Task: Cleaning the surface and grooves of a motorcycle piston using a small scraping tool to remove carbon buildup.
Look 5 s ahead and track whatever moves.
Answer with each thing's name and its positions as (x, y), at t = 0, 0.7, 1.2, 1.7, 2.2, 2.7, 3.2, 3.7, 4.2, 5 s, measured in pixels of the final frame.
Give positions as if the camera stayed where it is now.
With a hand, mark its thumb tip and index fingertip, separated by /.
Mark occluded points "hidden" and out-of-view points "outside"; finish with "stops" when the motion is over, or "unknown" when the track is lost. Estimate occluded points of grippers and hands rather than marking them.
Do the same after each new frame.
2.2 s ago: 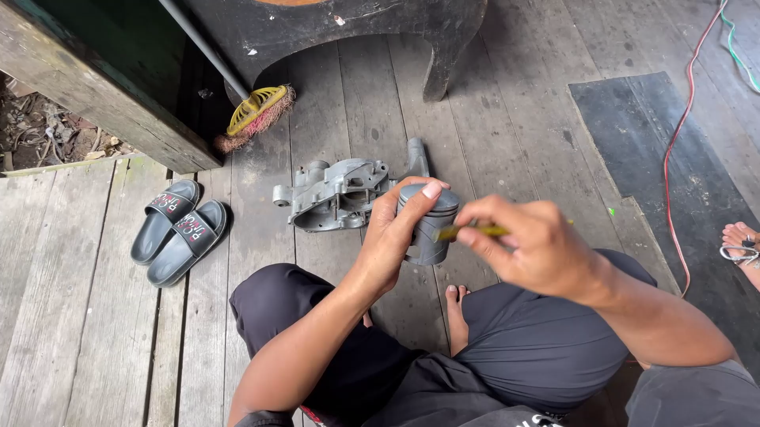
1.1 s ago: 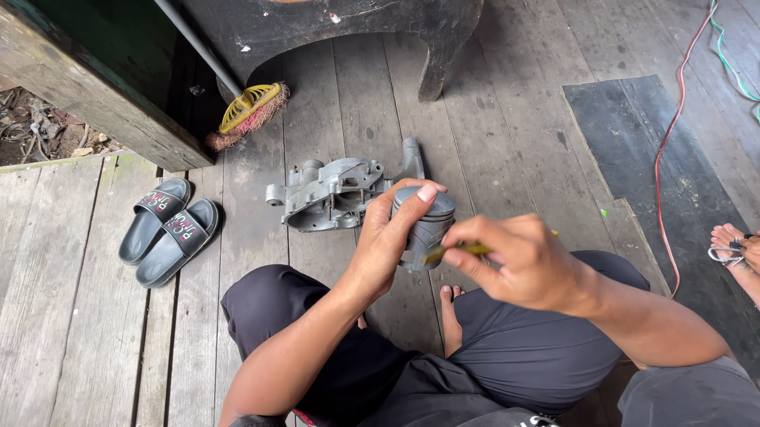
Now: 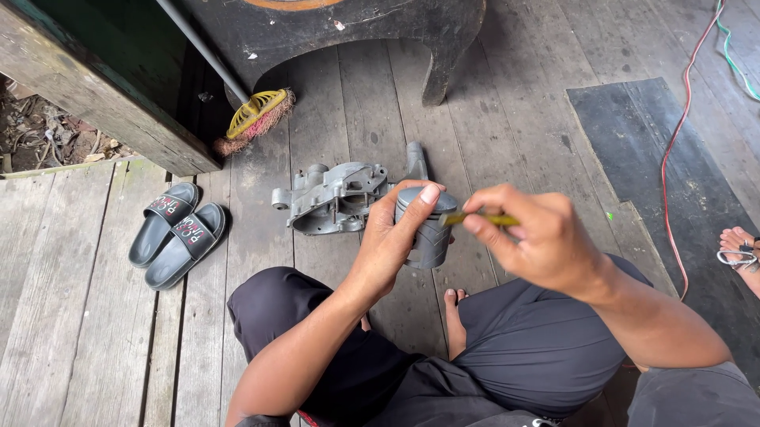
silver motorcycle piston: (427, 228) (424, 228) (441, 232) (445, 235) (443, 231) (437, 242) (432, 243) (431, 244) (431, 241) (421, 234)
small yellow-handled brush: (492, 219) (497, 214) (502, 235) (498, 234) (493, 243) (503, 227) (500, 243) (502, 239) (506, 223) (476, 261)
left hand: (436, 191)/(446, 192) (428, 191)/(441, 190) (468, 253)/(453, 194) (445, 245)/(451, 191) (452, 241)/(450, 195) (475, 260)/(459, 208) (469, 258)/(452, 206) (471, 260)/(449, 210) (471, 259)/(449, 208) (424, 196)/(444, 203)
right hand: (473, 215)/(470, 210) (477, 208)/(471, 204) (474, 231)/(468, 231) (467, 236)/(467, 234) (460, 245)/(458, 244) (471, 227)/(471, 226) (470, 247)/(472, 247) (471, 237)/(471, 234) (479, 217)/(479, 220) (451, 257)/(450, 259)

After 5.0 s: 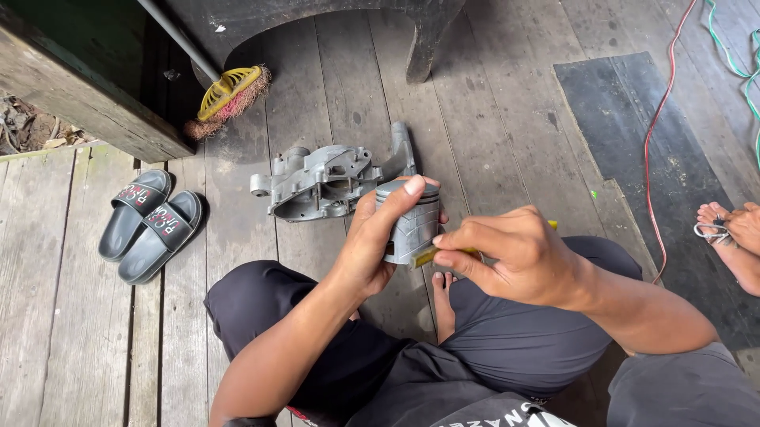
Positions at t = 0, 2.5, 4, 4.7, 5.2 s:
silver motorcycle piston: (410, 222) outside (11, 219) (331, 249) (380, 226)
small yellow-handled brush: (468, 249) (426, 132) (394, 295) (375, 236) (416, 215)
left hand: (412, 181)/(433, 188) outside outside (357, 223)/(311, 207) (299, 268)/(274, 222)
right hand: (441, 245)/(440, 248) (431, 147)/(429, 137) (387, 302)/(394, 301) (353, 299)/(329, 197) (391, 276)/(374, 190)

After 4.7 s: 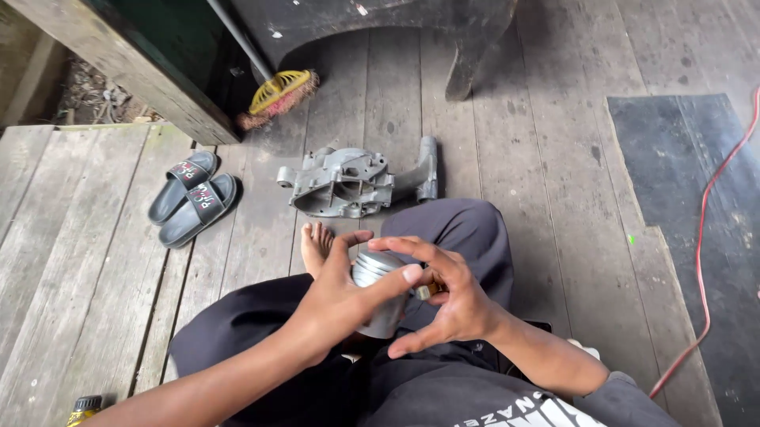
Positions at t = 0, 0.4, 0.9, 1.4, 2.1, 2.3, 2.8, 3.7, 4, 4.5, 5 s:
silver motorcycle piston: (380, 294) (436, 279) (443, 265) (454, 267) (414, 265) (417, 241) (376, 223) (402, 261) (404, 259) (374, 283) (372, 284)
small yellow-handled brush: (429, 289) (479, 275) (480, 260) (488, 265) (455, 269) (494, 242) (411, 259) (441, 274) (445, 270) (406, 301) (395, 297)
left hand: (411, 275)/(366, 239) (344, 316)/(327, 259) (288, 347)/(282, 353) (328, 400)/(318, 386) (409, 246)/(417, 234) (403, 206)/(432, 208) (371, 181)/(403, 193) (393, 233)/(418, 247) (392, 233)/(419, 247) (368, 253)/(397, 268) (365, 254)/(395, 269)
right hand: (396, 354)/(385, 242) (441, 338)/(434, 239) (443, 306)/(445, 223) (456, 306)/(457, 229) (400, 343)/(419, 207) (477, 273)/(479, 193) (381, 252)/(389, 250) (420, 264)/(424, 262) (418, 266)/(422, 266) (384, 292)/(388, 287) (377, 287)/(377, 283)

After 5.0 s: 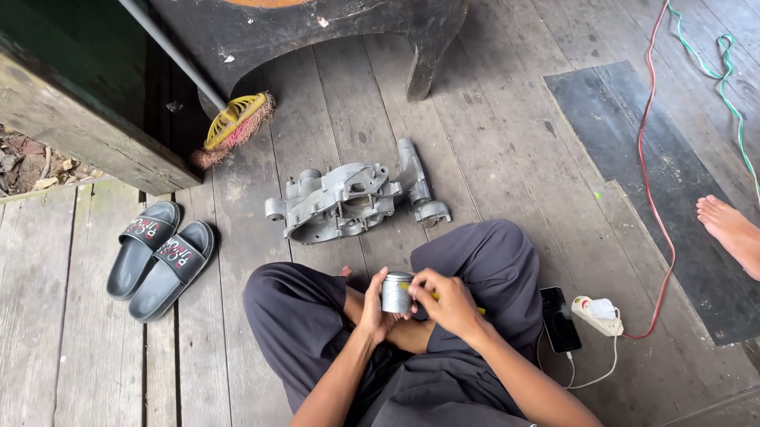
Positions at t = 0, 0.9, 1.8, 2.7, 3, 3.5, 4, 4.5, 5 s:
silver motorcycle piston: (397, 293) (392, 275) (390, 275) (388, 275) (391, 279) stops
small yellow-handled brush: (436, 297) (425, 275) (420, 295) (422, 295) (423, 295) (426, 275) (422, 294) (432, 269) (428, 274)
left hand: (384, 265)/(413, 273) (376, 249)/(406, 255) (375, 251)/(404, 255) (377, 253)/(404, 257) stops
right hand: (416, 292)/(415, 289) (408, 272)/(408, 269) (404, 284)/(405, 281) (400, 289)/(401, 284) (404, 288)/(404, 284) (405, 273)/(404, 269) (401, 287)/(401, 283) (413, 264)/(411, 260) (408, 270)/(408, 266)

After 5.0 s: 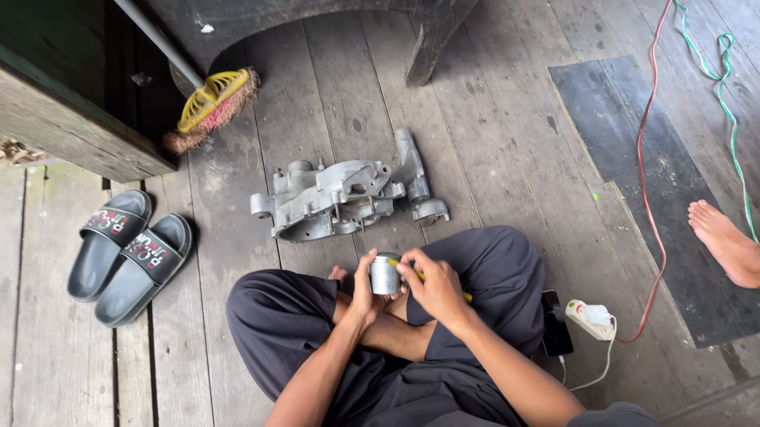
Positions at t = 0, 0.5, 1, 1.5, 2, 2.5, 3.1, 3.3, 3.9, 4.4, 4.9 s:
silver motorcycle piston: (385, 274) (382, 271) (382, 276) (382, 277) (388, 283) (382, 277) (379, 275) (379, 274) (379, 284) (381, 291) (383, 291)
small yellow-handled brush: (423, 276) (414, 290) (412, 291) (413, 276) (417, 308) (551, 358) (461, 306) (444, 296) (411, 277) (431, 288) (425, 301)
left hand: (371, 246)/(398, 257) (366, 246)/(395, 254) (368, 249)/(392, 259) (371, 249)/(389, 263) (375, 257)/(391, 268) (366, 254)/(394, 258) (364, 251)/(392, 255) (362, 251)/(391, 254) (363, 256)/(392, 265) (366, 263)/(399, 269) (368, 265)/(398, 270)
right hand: (402, 271)/(401, 267) (400, 281)/(402, 278) (392, 279)/(395, 278) (391, 273)/(395, 269) (397, 302)/(399, 296) (580, 324)/(554, 322) (552, 281)/(561, 319) (534, 286)/(556, 334) (414, 279)/(410, 269) (408, 291)/(408, 288) (404, 297)/(404, 297)

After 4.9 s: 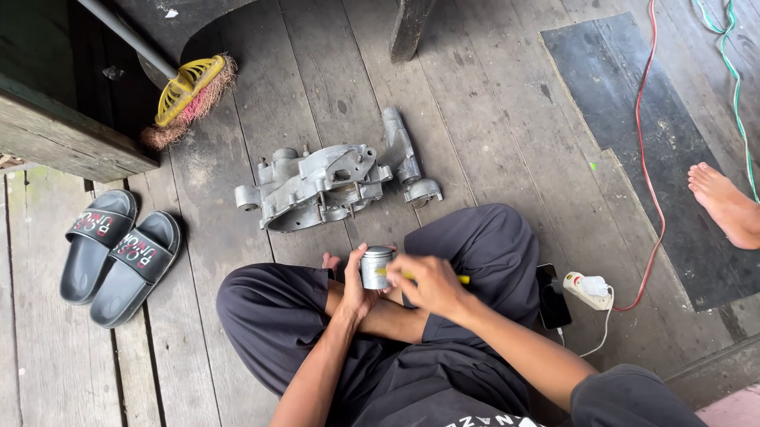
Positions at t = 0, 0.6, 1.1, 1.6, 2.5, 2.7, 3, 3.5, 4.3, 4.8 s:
small yellow-handled brush: (414, 276) (415, 273) (406, 281) (407, 279) (407, 280) (414, 265) (416, 266) (415, 263) (413, 284) (412, 261)

